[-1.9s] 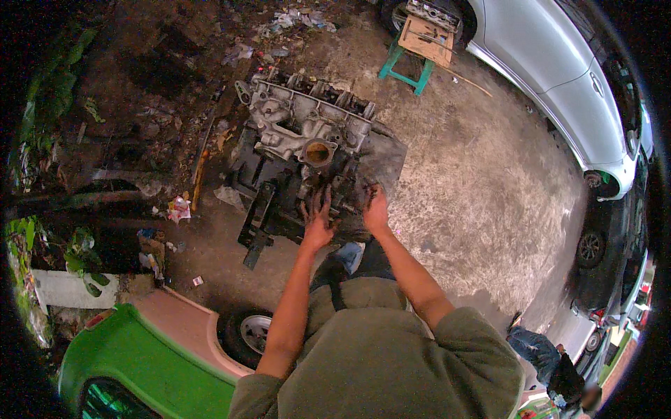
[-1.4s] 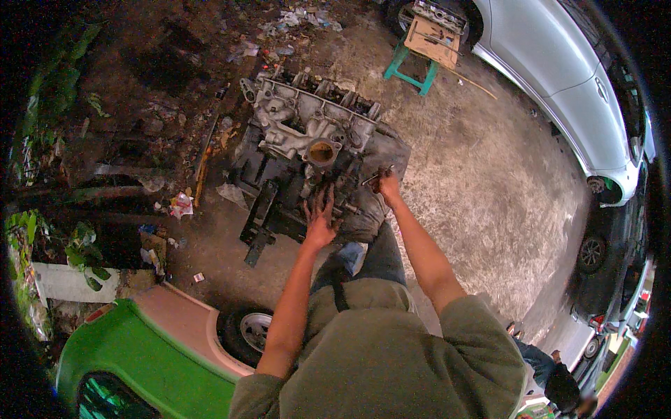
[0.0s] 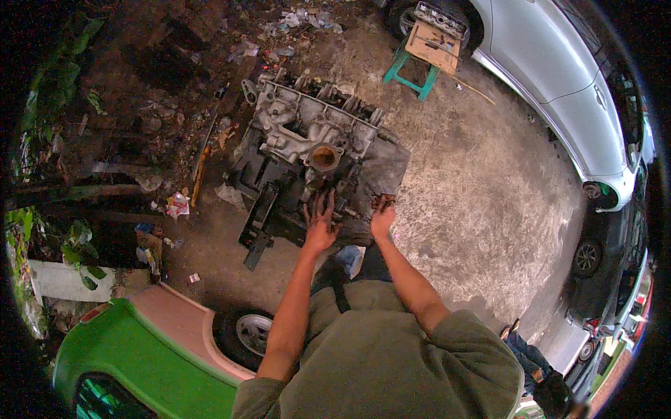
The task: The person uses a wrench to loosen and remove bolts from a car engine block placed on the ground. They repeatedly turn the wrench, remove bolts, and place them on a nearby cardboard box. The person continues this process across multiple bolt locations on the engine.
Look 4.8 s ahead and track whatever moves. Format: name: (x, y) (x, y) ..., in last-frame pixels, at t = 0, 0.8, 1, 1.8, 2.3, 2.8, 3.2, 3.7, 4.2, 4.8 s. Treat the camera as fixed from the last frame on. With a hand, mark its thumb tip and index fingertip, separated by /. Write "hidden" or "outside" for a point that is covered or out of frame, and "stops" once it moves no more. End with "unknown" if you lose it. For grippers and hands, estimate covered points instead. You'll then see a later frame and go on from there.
small metal wrench: (382, 200) (371, 186) (370, 182) (373, 178) (372, 177) (372, 193) (383, 189) (373, 183) stops
right hand: (378, 201)/(378, 202) (375, 180)/(368, 179) (374, 178)/(368, 178) (374, 171)/(369, 171) (369, 171)/(369, 173) (368, 198)/(371, 193) (378, 188)/(380, 184) (372, 173)/(367, 177) (368, 172)/(364, 176) (367, 172)/(365, 174)

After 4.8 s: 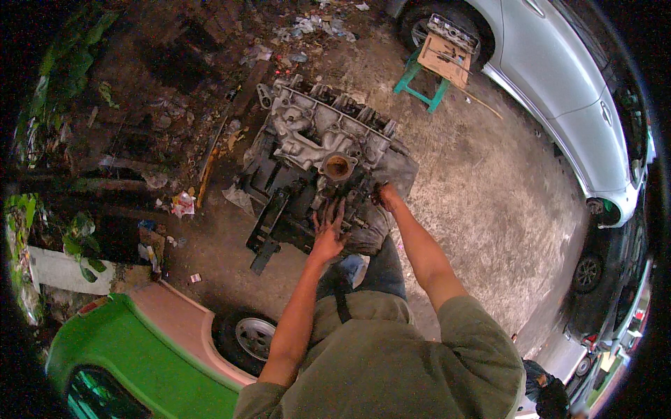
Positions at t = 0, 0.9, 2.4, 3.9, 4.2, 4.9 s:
small metal wrench: (379, 192) (379, 191) (383, 189) (395, 193) (388, 191) (381, 194)
right hand: (375, 182)/(373, 184) (376, 183)/(371, 187) (380, 183)/(378, 187) (394, 191)/(389, 194) (389, 186)/(386, 187) (384, 184)/(377, 184)

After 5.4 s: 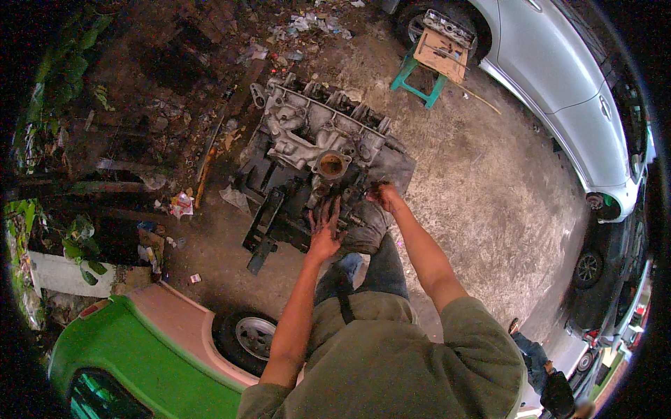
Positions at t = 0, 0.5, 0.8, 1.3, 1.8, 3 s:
small metal wrench: (375, 191) (376, 187) (376, 202) (380, 192) (378, 187) (390, 208)
right hand: (376, 182)/(371, 182) (375, 189)/(377, 180) (372, 214)/(375, 199) (383, 189)/(381, 189) (375, 178)/(371, 179) (387, 212)/(391, 202)

